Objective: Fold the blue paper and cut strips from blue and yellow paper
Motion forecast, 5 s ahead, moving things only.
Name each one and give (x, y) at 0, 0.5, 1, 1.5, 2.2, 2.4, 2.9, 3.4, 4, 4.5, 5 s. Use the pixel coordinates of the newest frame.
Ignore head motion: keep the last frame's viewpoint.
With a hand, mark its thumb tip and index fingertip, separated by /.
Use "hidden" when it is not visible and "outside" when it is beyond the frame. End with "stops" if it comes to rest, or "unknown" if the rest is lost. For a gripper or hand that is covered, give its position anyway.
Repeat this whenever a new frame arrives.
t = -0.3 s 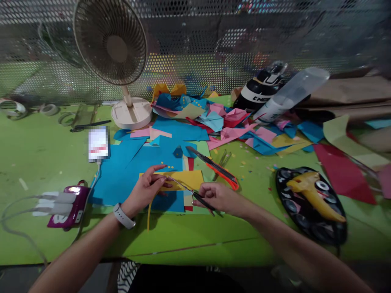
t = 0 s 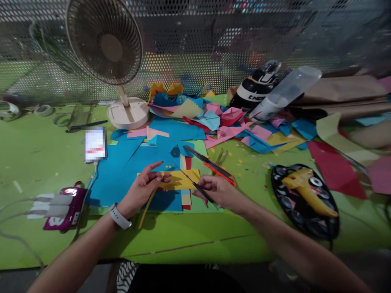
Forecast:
black-handled scissors: (197, 186) (194, 194) (193, 194) (193, 194) (193, 194) (193, 194) (192, 194) (192, 194) (199, 182) (208, 160) (199, 173)
thin yellow paper strip: (148, 203) (152, 204) (153, 204) (153, 204) (153, 204) (151, 206) (152, 205) (150, 206) (149, 196) (148, 180) (161, 175)
left hand: (164, 175)/(163, 163) (165, 177)/(163, 162) (166, 179)/(160, 161) (167, 180)/(161, 162) (168, 179)/(170, 180) (169, 179)/(170, 180) (169, 180)/(170, 181) (168, 178)/(170, 178) (161, 171)/(163, 167) (166, 157)/(165, 156) (173, 159)/(176, 157)
right hand: (191, 198)/(199, 193) (191, 208)/(200, 201) (191, 209)/(200, 202) (190, 209)/(201, 202) (190, 209)/(200, 203) (190, 210)/(200, 202) (190, 210)/(200, 203) (189, 206)/(200, 201) (192, 189)/(201, 189) (205, 170)/(209, 173) (193, 180)/(203, 181)

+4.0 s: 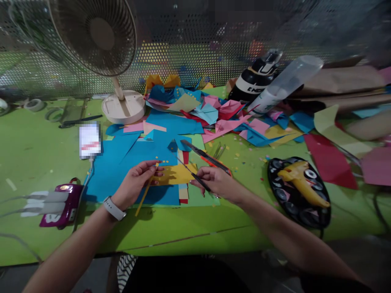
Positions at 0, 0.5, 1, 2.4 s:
black-handled scissors: (195, 177) (204, 155) (196, 167) (195, 172)
thin yellow paper strip: (146, 191) (145, 176) (157, 170) (158, 172)
left hand: (158, 166)/(160, 162) (162, 152)/(162, 151) (169, 154)/(172, 152) (172, 156)/(174, 155)
right hand: (189, 184)/(198, 183) (202, 164)/(206, 168) (190, 174)/(200, 176) (191, 181)/(202, 180)

